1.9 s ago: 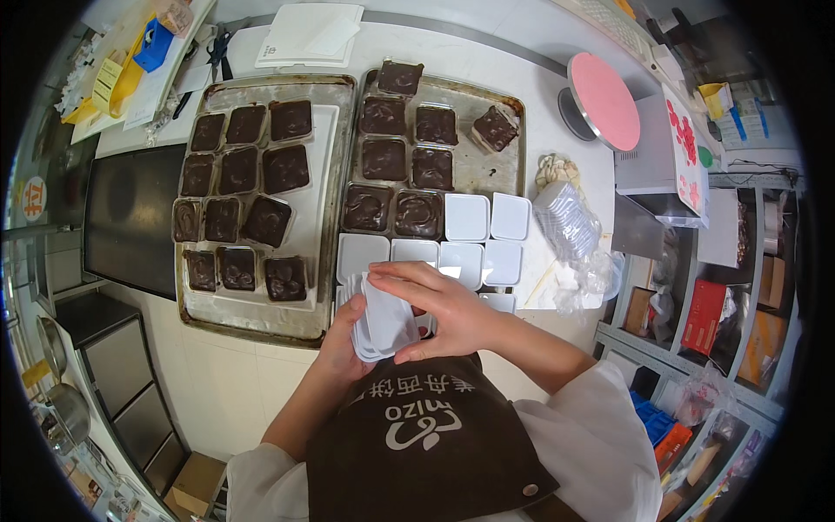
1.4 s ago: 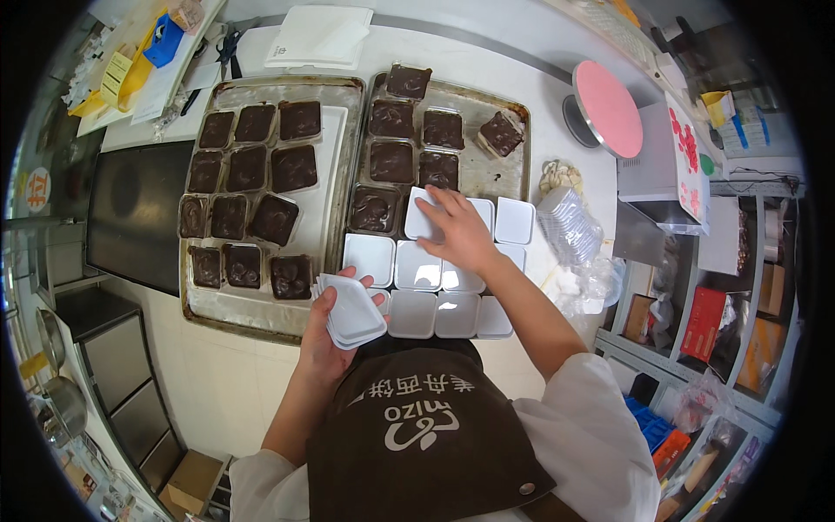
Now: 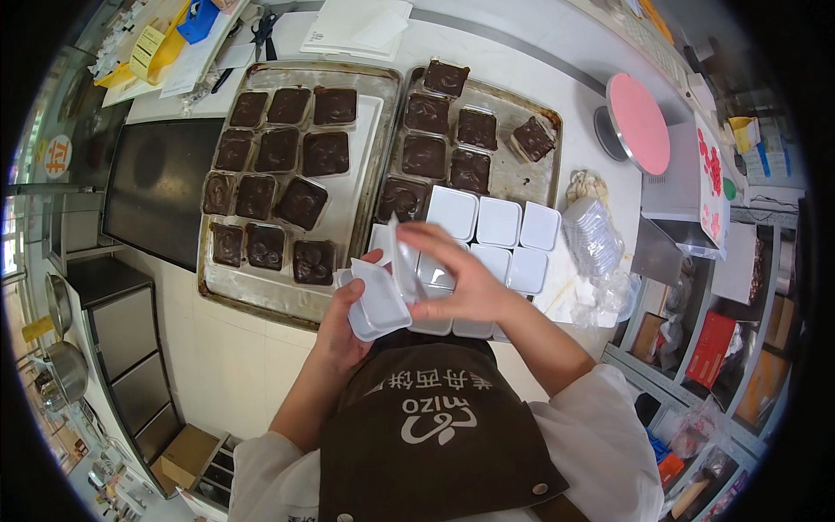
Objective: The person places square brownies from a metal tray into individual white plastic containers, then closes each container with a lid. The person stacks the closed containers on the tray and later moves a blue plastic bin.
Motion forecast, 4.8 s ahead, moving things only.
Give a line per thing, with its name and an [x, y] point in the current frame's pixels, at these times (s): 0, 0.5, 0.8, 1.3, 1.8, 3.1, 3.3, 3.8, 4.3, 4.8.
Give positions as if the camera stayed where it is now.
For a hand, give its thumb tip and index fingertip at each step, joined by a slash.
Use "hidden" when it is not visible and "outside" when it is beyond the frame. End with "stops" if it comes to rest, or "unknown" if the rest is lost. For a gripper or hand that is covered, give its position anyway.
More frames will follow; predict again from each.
small stack of white lids: [373, 303] [358, 305] [365, 313] [346, 301] [368, 290] [390, 291] [387, 291] [387, 291] [390, 292] [395, 289]
white square lid: [403, 261] [371, 275] [380, 280] [397, 199] [401, 200] stops
left hand: [356, 280]/[380, 258] [342, 284]/[377, 259] [342, 291]/[375, 267] [326, 296]/[346, 253] [350, 288]/[369, 243] [377, 269]/[390, 240] [376, 270]/[388, 241] [373, 268]/[389, 242] [377, 269]/[392, 242] [384, 266]/[398, 240]
right hand: [411, 309]/[395, 232] [385, 323]/[360, 251] [396, 317]/[364, 256] [401, 226]/[394, 187] [389, 250]/[385, 192] [464, 195]/[465, 152] [461, 199]/[461, 159] [446, 188]/[450, 150] [438, 181]/[449, 145] [437, 181]/[447, 145]

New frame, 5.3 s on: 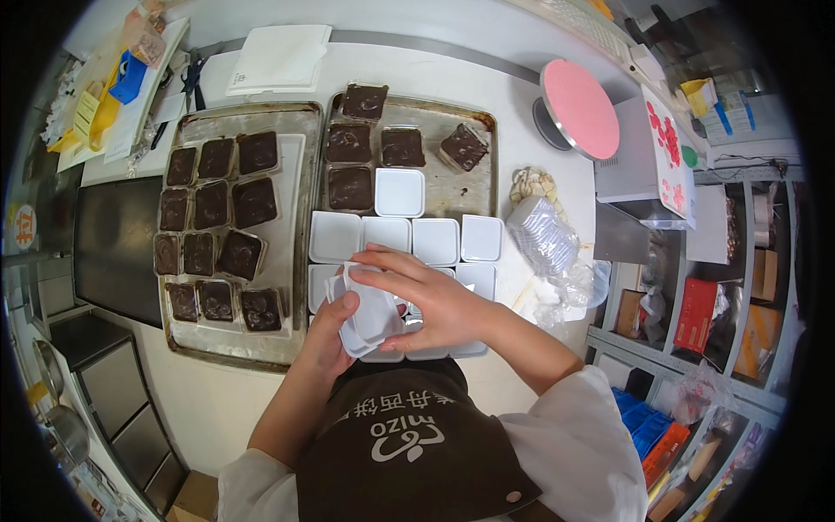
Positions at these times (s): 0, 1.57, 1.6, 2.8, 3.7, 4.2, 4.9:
small stack of white lids: [361, 320] [381, 340] [381, 338] [352, 374] [374, 366] [385, 332] hidden
white square lid: [374, 303] [447, 196] stops
white square lid: hidden hidden hidden [393, 144] [480, 176] [486, 201] [486, 201]
white square lid: hidden hidden hidden hidden [378, 366] [388, 333] [348, 187]
clear container of brownie: [402, 147] [402, 147] [402, 147] [394, 150] [479, 186] hidden hidden
left hand: [348, 294]/[372, 263] [333, 327]/[373, 278] [333, 327]/[374, 276] [332, 361]/[339, 325] [352, 350]/[366, 315] [347, 321]/[375, 270] [309, 322]/[344, 304]
right hand: [390, 345]/[352, 273] [420, 237]/[408, 185] [422, 264]/[402, 206] [398, 167]/[385, 135] [491, 201]/[476, 167] [429, 333]/[389, 282] [353, 214]/[338, 182]

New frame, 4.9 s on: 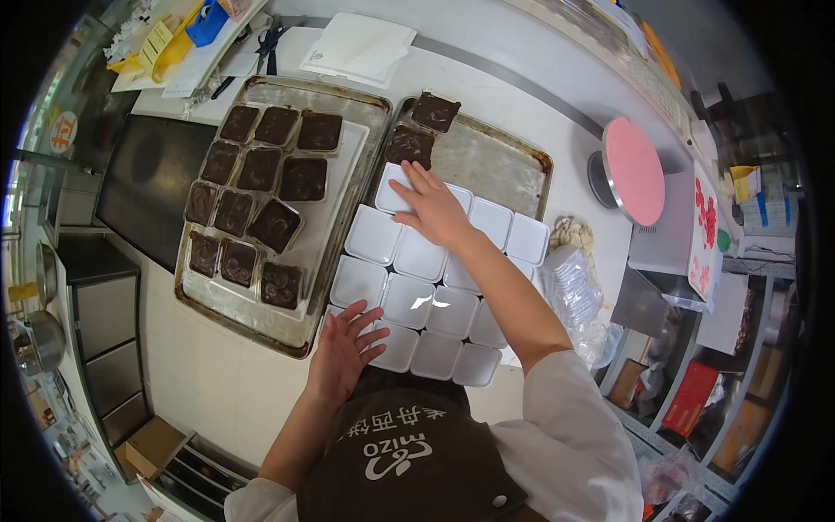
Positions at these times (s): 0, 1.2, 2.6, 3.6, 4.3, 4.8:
clear plastic bag of lids: [574, 292] [590, 310] [572, 295] [559, 286] [554, 291] [581, 289]
thick stack of white lids: hidden hidden hidden hidden [626, 337] [603, 376]
left hand: [328, 310]/[366, 302] [561, 362]/[568, 338] [570, 362]/[559, 362] [542, 307]/[565, 279] [532, 300]/[553, 284] [608, 393]/[591, 337]
right hand: [396, 218]/[390, 183] [575, 349]/[574, 339] [545, 337]/[547, 315] [566, 313]/[565, 294] [630, 342]/[630, 338] [612, 370]/[611, 342]

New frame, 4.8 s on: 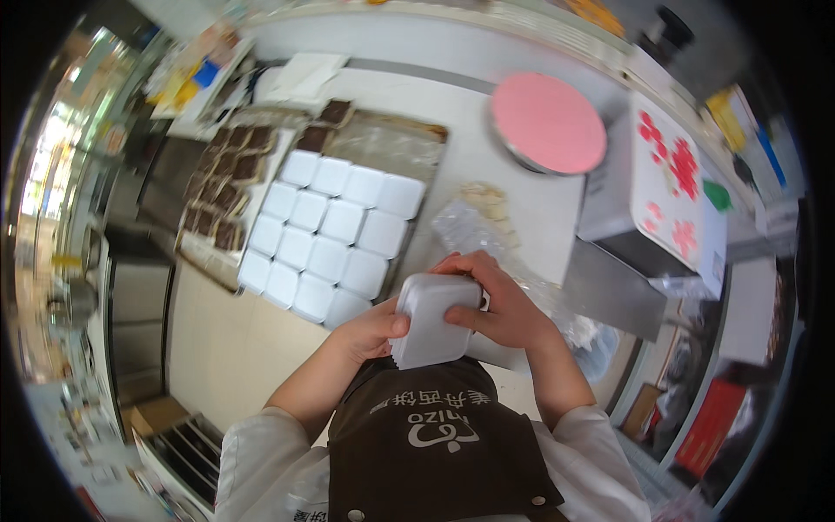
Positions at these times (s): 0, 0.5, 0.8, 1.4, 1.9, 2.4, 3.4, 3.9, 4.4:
thick stack of white lids: [434, 320] [237, 302] [209, 285] [210, 236] [186, 230] [193, 222] [211, 207] [201, 215] [199, 217]
white square lid: hidden hidden hidden [203, 213] [322, 139] [321, 139] [313, 137] stops
white square lid: hidden hidden hidden hidden hidden hidden [175, 151] [301, 100] [309, 97]
left hand: [397, 321]/[447, 283] [216, 304]/[258, 273] [190, 285]/[235, 252] [188, 231]/[236, 209] [160, 228]/[207, 206] [168, 219]/[218, 198] [195, 199]/[239, 189] [180, 212]/[223, 193] [177, 213]/[219, 197]
right hand: [449, 315]/[440, 274] [244, 317]/[230, 286] [223, 313]/[203, 275] [211, 240]/[214, 205] [327, 157]/[328, 135] [325, 158]/[324, 138] [234, 223]/[219, 187] [347, 129]/[348, 105] [353, 124]/[356, 103]

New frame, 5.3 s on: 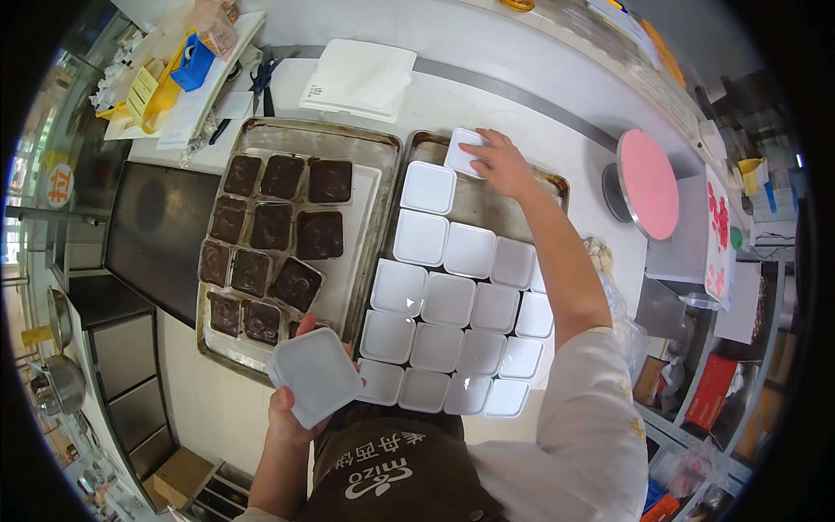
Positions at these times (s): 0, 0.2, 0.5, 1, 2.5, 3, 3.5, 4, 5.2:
thick stack of white lids: [316, 376] [316, 379] [326, 378] [325, 392] [262, 423] [265, 421] [266, 415] [243, 405] [248, 423]
white square lid: [466, 153] [511, 175] [548, 219] [548, 224] [555, 230] stops
white square lid: hidden hidden hidden hidden [272, 426] [280, 429] [260, 426] [318, 182] [348, 165]
clear container of brownie: [465, 161] [506, 184] [542, 229] hidden hidden hidden hidden hidden hidden
clear container of brownie: [329, 181] [329, 181] [329, 181] [329, 181] [329, 181] [329, 181] [329, 181] [329, 181] [355, 174]
left hand: [286, 394]/[309, 315] [284, 396]/[312, 317] [290, 396]/[323, 316] [300, 413]/[329, 325] [236, 445]/[287, 347] [247, 451]/[292, 345] [238, 435]/[298, 337] [212, 431]/[253, 332] [215, 454]/[246, 348]
right hand: [477, 165]/[463, 147] [529, 187]/[507, 170] [573, 227]/[549, 213] [527, 227]/[536, 198] [303, 461]/[259, 424] [305, 456]/[268, 424] [291, 461]/[234, 414] [327, 211]/[319, 143] [378, 188]/[348, 143]

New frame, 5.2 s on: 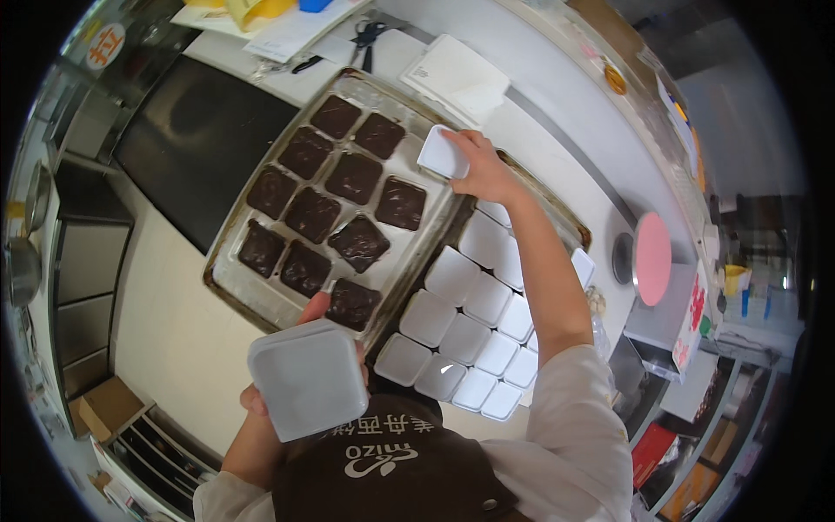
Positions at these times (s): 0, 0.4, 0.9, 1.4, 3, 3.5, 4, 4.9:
thick stack of white lids: [308, 378] [363, 375] [405, 355] [332, 351] [347, 354] [373, 356] [366, 348] [272, 336]
white square lid: [444, 153] [560, 223] [558, 250] stops
white square lid: hidden hidden [415, 353] [416, 228] [415, 187] [540, 203] [530, 227] [530, 227]
white square lid: hidden hidden hidden hidden hidden hidden [376, 348] [362, 236]
clear container of brownie: [440, 163] [558, 232] hidden hidden hidden hidden hidden hidden
clear container of brownie: [401, 204] [401, 204] [401, 204] [401, 204] [407, 201] [532, 212] hidden hidden
left hand: [252, 412]/[322, 291] [298, 408]/[382, 287] [381, 382]/[416, 289] [308, 370]/[352, 288] [309, 370]/[353, 286] [340, 370]/[379, 287] [359, 358]/[369, 282] [244, 334]/[284, 286]
right hand: [457, 184]/[446, 134] [561, 249]/[563, 203] [475, 362]/[472, 289] [418, 270]/[411, 207] [421, 220]/[417, 160] [538, 228]/[542, 179] [407, 371]/[390, 305] [346, 254]/[370, 214]

